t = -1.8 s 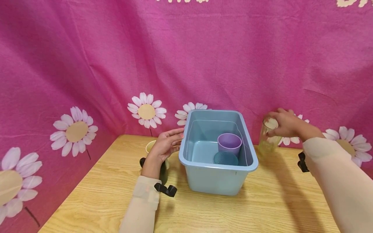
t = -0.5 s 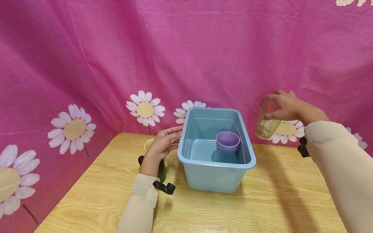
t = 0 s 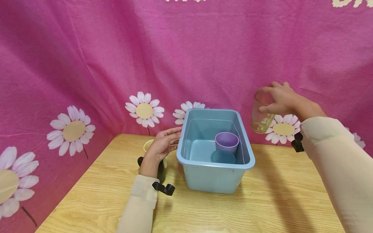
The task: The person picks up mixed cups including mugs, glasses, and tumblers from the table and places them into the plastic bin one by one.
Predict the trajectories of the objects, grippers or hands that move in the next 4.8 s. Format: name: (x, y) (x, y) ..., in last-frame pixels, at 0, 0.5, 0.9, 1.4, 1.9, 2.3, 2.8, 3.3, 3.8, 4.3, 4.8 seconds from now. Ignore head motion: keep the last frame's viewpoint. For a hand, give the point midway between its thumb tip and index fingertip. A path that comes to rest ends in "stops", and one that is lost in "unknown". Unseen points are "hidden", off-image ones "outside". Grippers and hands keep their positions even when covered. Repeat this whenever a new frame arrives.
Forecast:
clear green glass: (263, 113) (254, 107) (248, 105) (238, 105) (232, 109) (230, 116) (228, 120) (226, 123) (224, 126) stops
right hand: (257, 103) (248, 97) (242, 95) (233, 97) (227, 102) (225, 111) (222, 116) (221, 120) (220, 125) (220, 128) (220, 129)

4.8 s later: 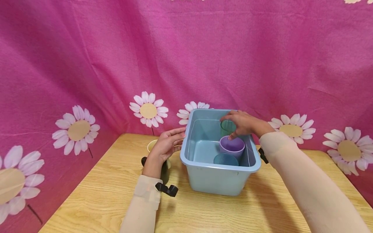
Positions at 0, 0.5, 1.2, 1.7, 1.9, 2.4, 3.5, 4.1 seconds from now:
right hand: (225, 130) (224, 130) (224, 131) (224, 131) (224, 130) (226, 124) (243, 121) (252, 125)

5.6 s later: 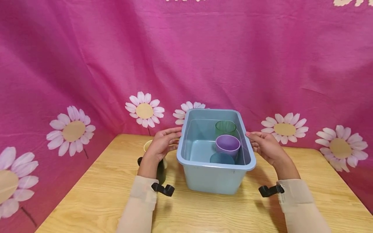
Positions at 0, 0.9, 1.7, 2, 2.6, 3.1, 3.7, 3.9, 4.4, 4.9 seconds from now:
black mug: (160, 173) (160, 173) (160, 173) (160, 173) (159, 171) (158, 171) (162, 170) (163, 169) (166, 164) (166, 157)
left hand: (184, 130) (174, 136) (170, 157) (171, 161) (166, 164) (165, 164) (167, 165) (168, 164) (171, 159) (170, 152)

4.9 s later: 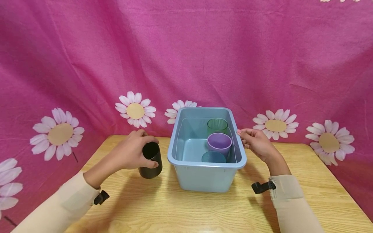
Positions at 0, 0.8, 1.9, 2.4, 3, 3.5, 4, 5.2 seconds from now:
black mug: (150, 160) (148, 148) (151, 133) (159, 126) (174, 122) (186, 123) (191, 129) (195, 144)
left hand: (161, 152) (158, 142) (162, 127) (169, 122) (183, 116) (194, 117) (200, 124) (203, 141)

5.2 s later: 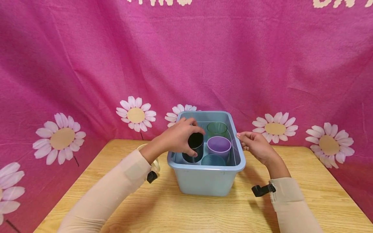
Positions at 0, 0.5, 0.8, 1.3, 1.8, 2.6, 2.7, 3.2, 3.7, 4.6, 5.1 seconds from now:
black mug: (194, 147) (196, 152) (196, 153) (197, 156) (197, 158) (197, 159) (197, 159) (193, 157) stops
left hand: (203, 144) (205, 151) (204, 154) (202, 157) (202, 159) (202, 160) (202, 160) (203, 151) (193, 136) (166, 138) (156, 149)

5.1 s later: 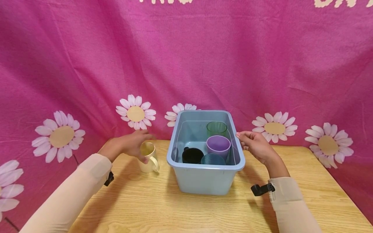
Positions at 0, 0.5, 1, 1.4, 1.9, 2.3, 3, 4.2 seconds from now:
pale yellow mug: (147, 158) (147, 158) (148, 157) (148, 153) (146, 146) (144, 139) (146, 128) (159, 115)
left hand: (156, 148) (154, 154) (154, 153) (153, 149) (151, 143) (149, 136) (151, 126) (164, 113)

